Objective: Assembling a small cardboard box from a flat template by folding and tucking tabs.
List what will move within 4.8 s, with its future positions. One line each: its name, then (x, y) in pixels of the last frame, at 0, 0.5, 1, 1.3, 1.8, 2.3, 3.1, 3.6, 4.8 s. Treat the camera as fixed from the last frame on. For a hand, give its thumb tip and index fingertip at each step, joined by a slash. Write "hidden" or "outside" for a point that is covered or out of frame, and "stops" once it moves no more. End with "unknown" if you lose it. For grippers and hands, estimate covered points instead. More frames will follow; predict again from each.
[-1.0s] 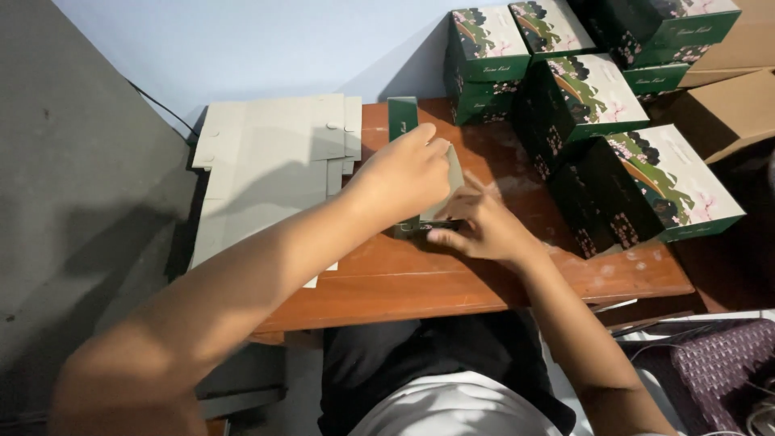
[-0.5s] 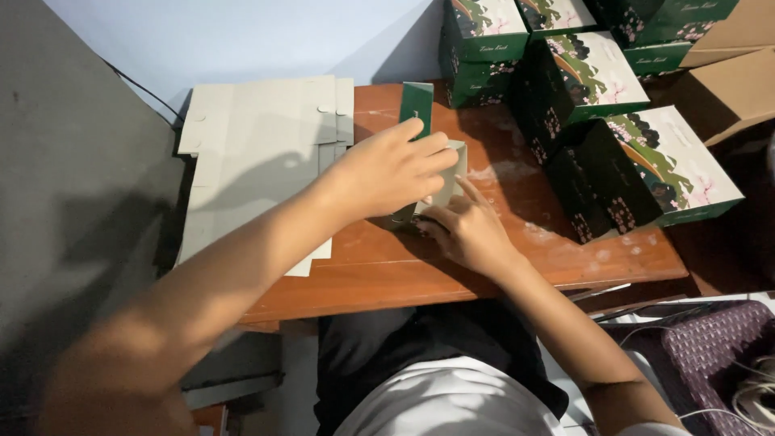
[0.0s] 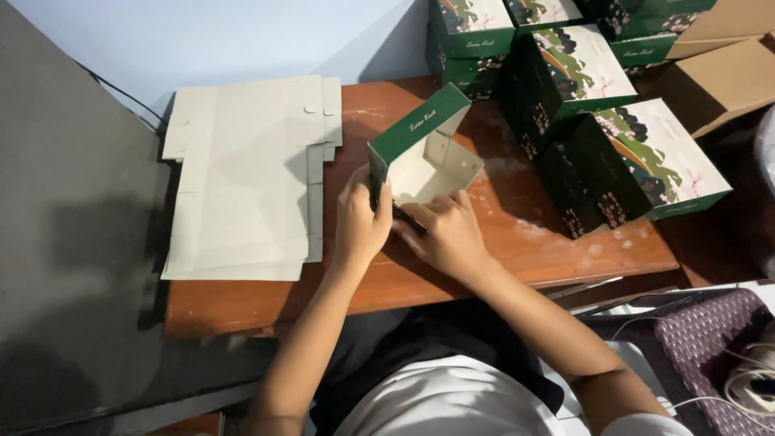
small green printed cardboard box: (424, 163) (413, 162) (418, 177) (421, 191) (416, 199) (416, 193) (414, 189) (411, 190) (416, 166)
left hand: (388, 178)/(382, 162) (360, 147)/(349, 144) (358, 170)/(360, 159) (359, 183)/(373, 152) (362, 204)/(368, 163) (386, 224)/(353, 164) (383, 213)/(362, 182) (382, 240)/(375, 185) (449, 214)/(465, 179)
right hand: (401, 226)/(405, 213) (459, 138)/(460, 152) (452, 149)/(458, 158) (470, 172)/(453, 141) (483, 211)/(460, 153) (462, 226)/(459, 170) (455, 220)/(456, 170) (454, 227)/(453, 175) (442, 229)/(452, 160)

